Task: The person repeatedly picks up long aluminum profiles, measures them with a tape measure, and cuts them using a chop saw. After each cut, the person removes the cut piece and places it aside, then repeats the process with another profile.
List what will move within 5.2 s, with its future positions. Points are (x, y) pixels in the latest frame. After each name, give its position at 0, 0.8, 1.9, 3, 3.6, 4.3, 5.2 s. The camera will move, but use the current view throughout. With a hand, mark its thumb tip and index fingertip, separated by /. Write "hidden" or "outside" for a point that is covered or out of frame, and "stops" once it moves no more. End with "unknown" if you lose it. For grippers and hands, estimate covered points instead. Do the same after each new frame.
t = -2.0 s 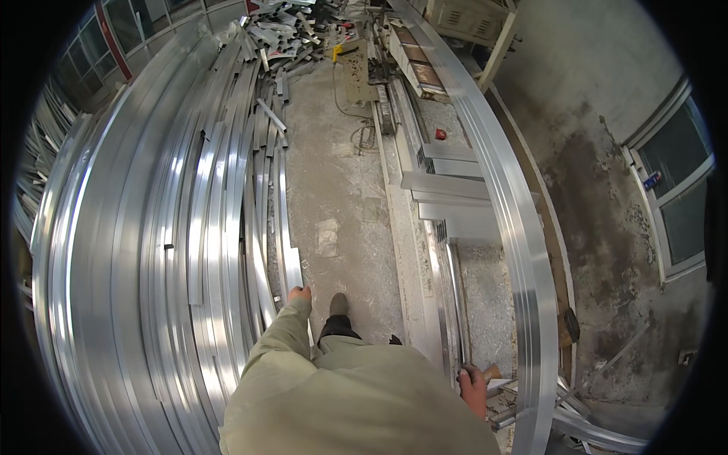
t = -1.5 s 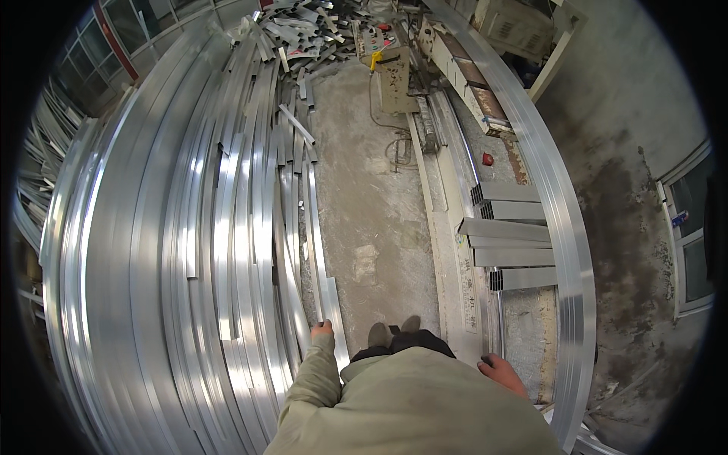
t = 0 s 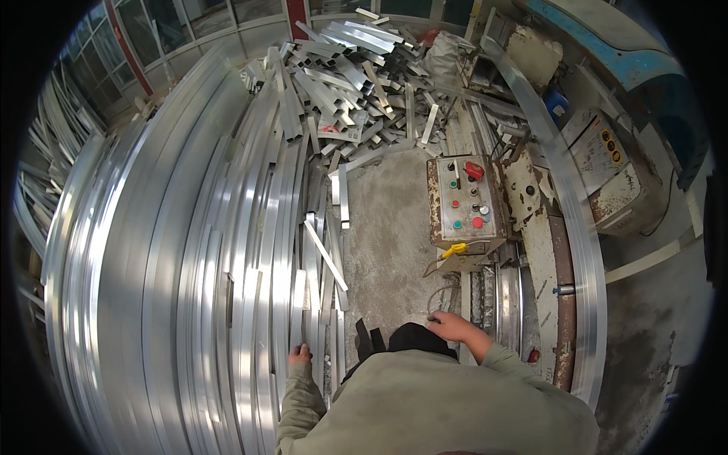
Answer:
long stack of aluminum profiles: (585, 250) (585, 250) (535, 92) (525, 88) (523, 89) (539, 89) (536, 92)
left hand: (304, 343)/(306, 345) (299, 238)/(298, 244) (407, 96)/(405, 98) (508, 76)/(523, 73) (509, 76)/(523, 73) (508, 74)/(520, 72) (514, 61)/(523, 55)
right hand: (427, 326)/(429, 318) (408, 159)/(409, 162) (514, 80)/(524, 74) (526, 104)/(541, 101) (526, 106)/(542, 104) (516, 88)/(532, 90) (517, 87)/(533, 88)

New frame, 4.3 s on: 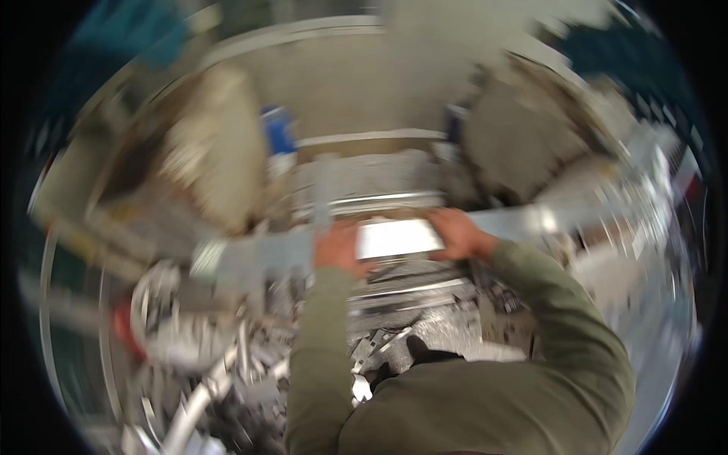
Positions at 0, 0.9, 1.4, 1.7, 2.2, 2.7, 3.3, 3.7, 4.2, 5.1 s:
long stack of aluminum profiles: (506, 224) (496, 229) (502, 229) (507, 228) (508, 226) (505, 220) (509, 219) (515, 225) (547, 220) (546, 222)
small aluminum spacer block: hidden hidden hidden hidden (133, 139) (182, 289) (250, 286) hidden hidden hidden
left hand: (374, 263)/(359, 224) (350, 240)/(336, 203) (139, 153)/(140, 127) (143, 154)/(147, 128) (139, 139)/(128, 133) (184, 296)/(164, 290) (237, 276)/(218, 268) (249, 285)/(214, 279) (420, 263)/(421, 219) (421, 257)/(422, 211)
right hand: (434, 256)/(427, 217) (437, 256)/(428, 212) (439, 258)/(430, 215) (439, 257)/(430, 215) (439, 256)/(431, 213) (440, 251)/(430, 209) (439, 251)/(431, 208) (436, 254)/(429, 221) (431, 255)/(426, 212) (615, 157)/(619, 153)

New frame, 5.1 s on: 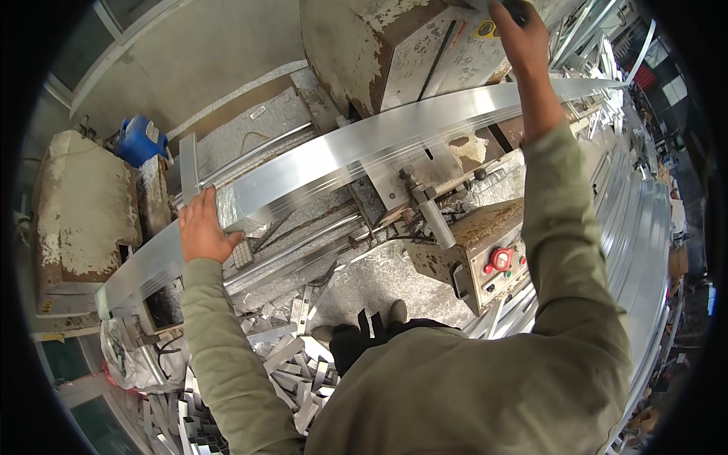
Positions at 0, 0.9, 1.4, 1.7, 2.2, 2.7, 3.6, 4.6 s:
long stack of aluminum profiles: (409, 127) (377, 135) (402, 123) (400, 124) (396, 124) (421, 112) (373, 125) (308, 156)
small aluminum spacer block: (475, 6) (394, 159) (381, 166) (381, 166) (381, 166) hidden hidden hidden
left hand: (236, 234)/(210, 187) (235, 235)/(211, 187) (227, 233)/(208, 186) (227, 233)/(208, 186) (234, 233)/(209, 185) (231, 212)/(212, 189) (225, 202)/(212, 190) (229, 200)/(215, 186)
right hand: (490, 1)/outside (398, 143)/(430, 138) (517, 227)/(521, 231) (487, 296)/(495, 296) (492, 281)/(487, 290) (486, 277)/(481, 289) (521, 239)/(519, 235) (520, 244)/(513, 244)

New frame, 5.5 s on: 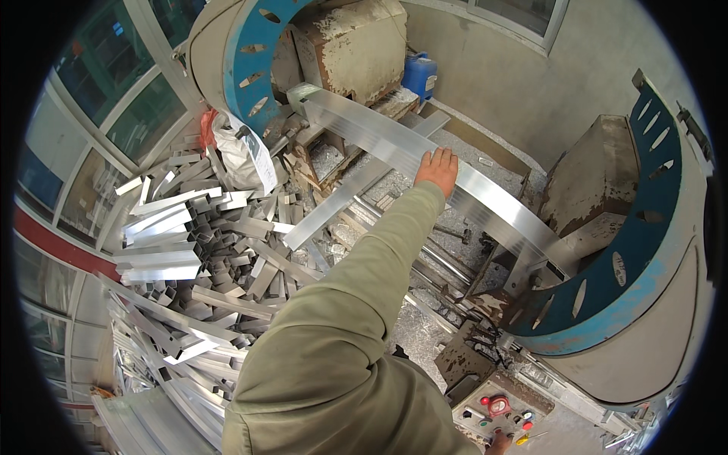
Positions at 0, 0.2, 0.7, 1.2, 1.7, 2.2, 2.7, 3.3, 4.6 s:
long stack of aluminum profiles: (512, 216) (511, 217) (511, 216) (511, 216) (510, 214) (510, 214) (511, 214) (634, 352) (634, 352)
short stack of aluminum profiles: hidden hidden hidden hidden hidden hidden hidden (426, 158) (440, 172)
right hand: (506, 421)/(505, 421) (505, 421)/(505, 421) (505, 421)/(504, 421) (503, 421)/(502, 422) (503, 422)/(500, 423) (500, 423)/(497, 424) (496, 431)/(492, 432) (471, 413)/(462, 417) (427, 426)/(425, 430)

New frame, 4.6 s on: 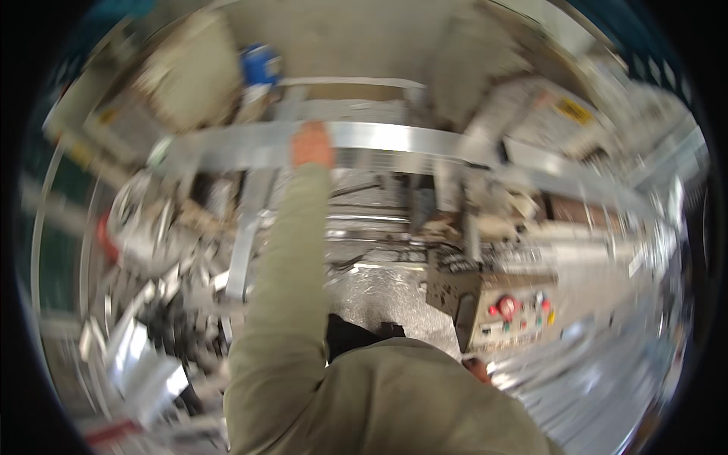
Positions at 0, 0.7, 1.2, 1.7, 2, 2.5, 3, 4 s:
short stack of aluminum profiles: (318, 143) (344, 146) (342, 146) (342, 143) (338, 146) (309, 144) (287, 146) (310, 160)
small aluminum spacer block: hidden (471, 175) (460, 171) (562, 88) (556, 68) hidden hidden hidden
left hand: (322, 141)/(316, 123) (326, 160)/(319, 122) (324, 159)/(319, 123) (326, 161)/(320, 122) (322, 145)/(318, 125) (338, 158)/(328, 125) (169, 162)/(159, 155) (281, 158)/(293, 168)
right hand: (462, 360)/(464, 363) (503, 240)/(506, 234) (479, 180)/(477, 170) (574, 106)/(572, 112) (566, 89)/(566, 89) (355, 117)/(370, 119) (360, 117)/(377, 124) (353, 120)/(367, 124)

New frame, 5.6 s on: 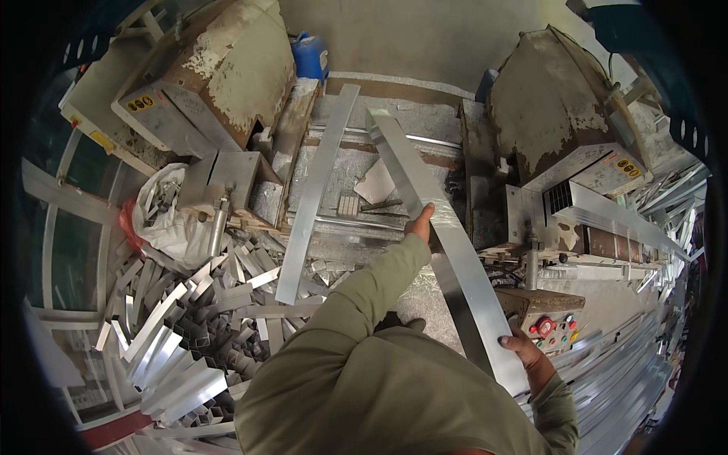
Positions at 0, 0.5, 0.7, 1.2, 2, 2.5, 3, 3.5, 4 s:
long stack of aluminum profiles: (631, 224) (631, 224) (631, 224) (631, 224) (626, 221) (631, 224) (600, 206) (543, 190) (503, 183)
short stack of aluminum profiles: (444, 233) (392, 196) (363, 195) (342, 195) (349, 193) stops
left hand: (431, 205)/(433, 213) (395, 239)/(403, 239) (349, 260)/(347, 255) (316, 273)/(313, 271) (284, 311)/(270, 308) (304, 317)/(297, 313) (310, 285)/(303, 276) (302, 320)/(295, 310) (310, 314)/(302, 305)
right hand: (502, 345)/(490, 330) (404, 233)/(398, 234) (362, 251)/(371, 246) (447, 317)/(448, 321) (597, 210)/(583, 216) (587, 203)/(575, 204) (529, 175)/(514, 176) (352, 153)/(352, 166) (474, 186)/(455, 186)

